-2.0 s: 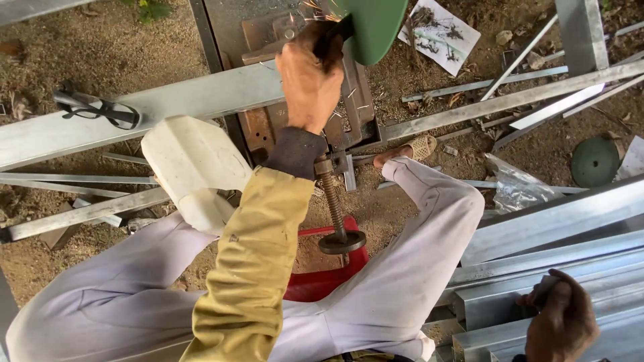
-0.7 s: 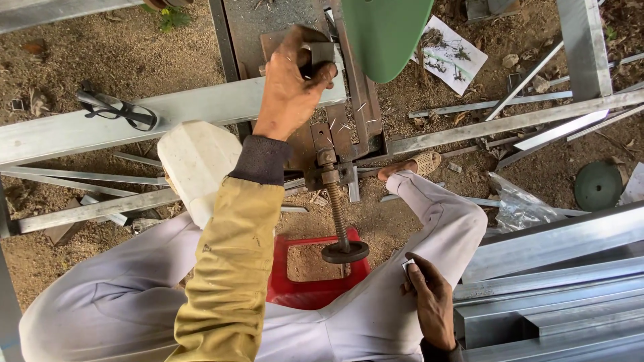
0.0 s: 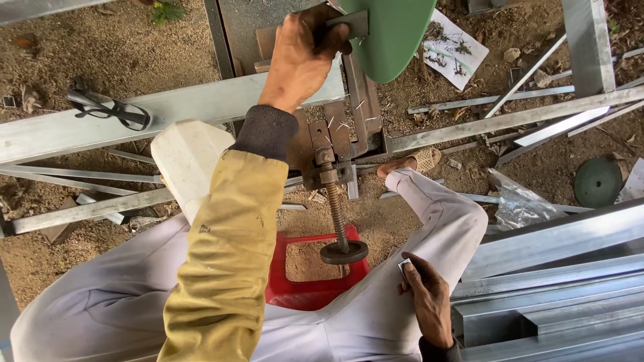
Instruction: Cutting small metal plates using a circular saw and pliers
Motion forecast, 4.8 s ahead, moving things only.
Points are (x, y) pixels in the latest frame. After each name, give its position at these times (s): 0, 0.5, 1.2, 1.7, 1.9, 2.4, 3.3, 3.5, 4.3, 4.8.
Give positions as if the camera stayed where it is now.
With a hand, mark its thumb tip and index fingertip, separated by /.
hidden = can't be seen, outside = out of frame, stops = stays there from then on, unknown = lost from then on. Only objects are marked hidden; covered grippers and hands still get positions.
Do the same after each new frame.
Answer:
small metal plate: (349, 25) (352, 25) (354, 22) (342, 35) (354, 40) (342, 47) (342, 78) (313, 95) hidden hidden
small metal plate: (406, 267) (405, 267) (405, 264) (404, 264) (405, 265) (405, 267) (405, 266) (406, 264) (317, 122) (341, 59)
left hand: (352, 24)/(348, 35) (348, 27)/(356, 32) (355, 27)/(360, 38) (332, 35)/(331, 41) (342, 47)/(339, 47) (338, 58)/(336, 48) (342, 81)/(346, 78) (331, 99)/(320, 94) (277, 169)/(271, 156) (330, 74)/(337, 61)
right hand: (408, 264)/(402, 253) (407, 262)/(401, 251) (407, 261)/(401, 251) (406, 262)/(401, 252) (407, 263)/(402, 252) (407, 265)/(401, 253) (407, 264)/(401, 252) (406, 261)/(400, 254) (320, 128)/(314, 114) (339, 84)/(331, 72)

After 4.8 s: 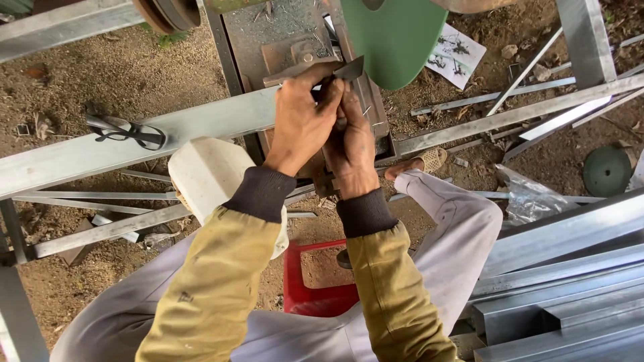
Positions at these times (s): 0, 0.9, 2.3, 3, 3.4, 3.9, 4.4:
small metal plate: (349, 69) (373, 66) (347, 79) (358, 48) (360, 37) (357, 59) (359, 49)
left hand: (341, 84)/(347, 72) (373, 82)/(376, 84) (342, 82)/(344, 68) (354, 50)/(351, 51) (362, 42)/(362, 44) (351, 65)/(349, 59) (354, 59)/(354, 49)
right hand: (349, 92)/(339, 81) (372, 92)/(364, 77) (368, 181)/(361, 176) (372, 187)/(367, 185) (375, 187)/(368, 184) (381, 189)/(375, 186) (387, 192)/(381, 191)

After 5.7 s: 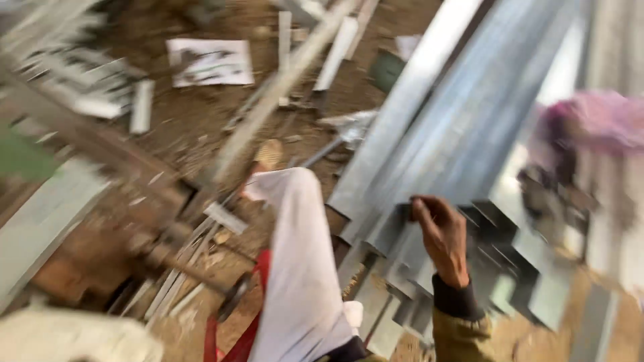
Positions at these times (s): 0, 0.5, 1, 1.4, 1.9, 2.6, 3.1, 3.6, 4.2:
small metal plate: hidden hidden (576, 163) (278, 241) (7, 201) outside outside (19, 158) outside
right hand: (416, 202)/(415, 198) (526, 176)/(534, 165) (581, 164)/(576, 156) (297, 229)/(302, 200) (252, 234)/(252, 221) (285, 223)/(287, 225) stops

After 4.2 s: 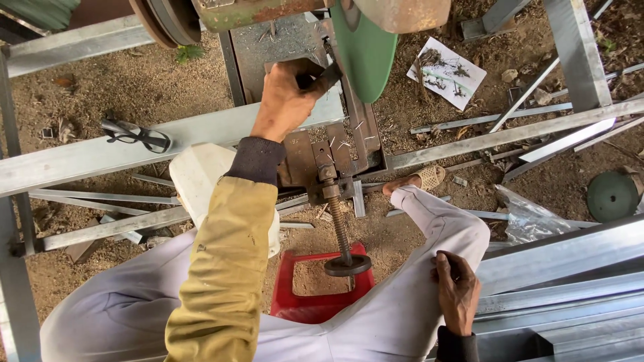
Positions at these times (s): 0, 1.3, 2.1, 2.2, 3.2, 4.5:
small metal plate: (328, 77) (343, 46) (278, 178) (285, 184) (313, 167) (299, 145)
red-handled pliers: outside outside outside outside (428, 298) (308, 196)
left hand: (334, 76)/(329, 82) (327, 64)/(355, 36) (271, 169)/(283, 171) (276, 164)/(285, 175) (304, 161)/(309, 162) (289, 140)/(288, 134)
right hand: (441, 255)/(436, 256) (442, 248)/(438, 253) (492, 326)/(489, 327) outside (421, 314)/(419, 292) (304, 209)/(305, 208)

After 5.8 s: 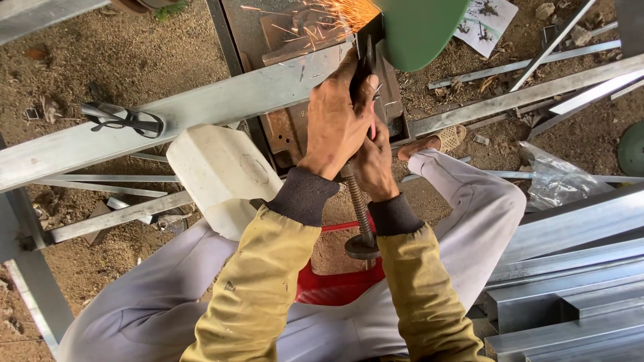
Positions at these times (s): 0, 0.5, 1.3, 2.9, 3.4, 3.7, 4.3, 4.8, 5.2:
small metal plate: (369, 32) (372, 27) (297, 185) hidden hidden hidden hidden hidden hidden
small metal plate: hidden hidden hidden outside outside outside (442, 249) (402, 200) (345, 149)
red-handled pliers: (372, 99) (376, 96) (332, 220) outside outside outside outside outside (394, 255)
left hand: (373, 78)/(358, 50) (372, 73)/(365, 42) (215, 157)/(206, 133) unknown
right hand: (347, 135)/(346, 120) (355, 130)/(354, 129) (329, 235)/(326, 227) outside outside outside outside (588, 309)/(587, 308) (380, 261)/(365, 233)

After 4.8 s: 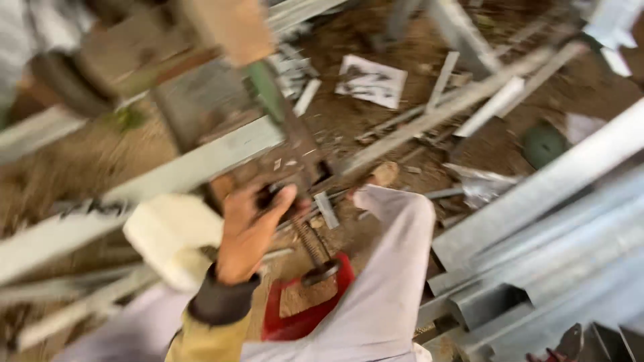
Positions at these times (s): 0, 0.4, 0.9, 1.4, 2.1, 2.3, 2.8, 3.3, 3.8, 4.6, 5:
small metal plate: (274, 196) (234, 174) (223, 169) (244, 118) (253, 105) (245, 103) (245, 111) (236, 143) (218, 173) (242, 150) (252, 111)
red-handled pliers: (560, 351) (263, 245) (194, 201) (216, 150) (206, 132) (201, 129) (211, 137) (199, 180) (218, 196) (216, 186) (220, 148)
left hand: (294, 188)/(299, 182) (225, 174)/(240, 174) (205, 163)/(215, 178) (235, 126)/(243, 131) (260, 124)/(254, 130) (242, 108)/(253, 115) (241, 116)/(253, 131) (228, 162)/(231, 157) (208, 169)/(214, 166) (196, 154)/(207, 163) (261, 141)/(258, 130)
right hand: (534, 289)/(536, 290) (294, 262)/(285, 246) (244, 224)/(248, 225) (253, 175)/(256, 167) (256, 159)/(263, 164) (252, 156)/(264, 165) (261, 164)/(266, 171) (249, 195)/(252, 180) (277, 209)/(276, 171) (266, 203)/(268, 205) (275, 174)/(273, 172)

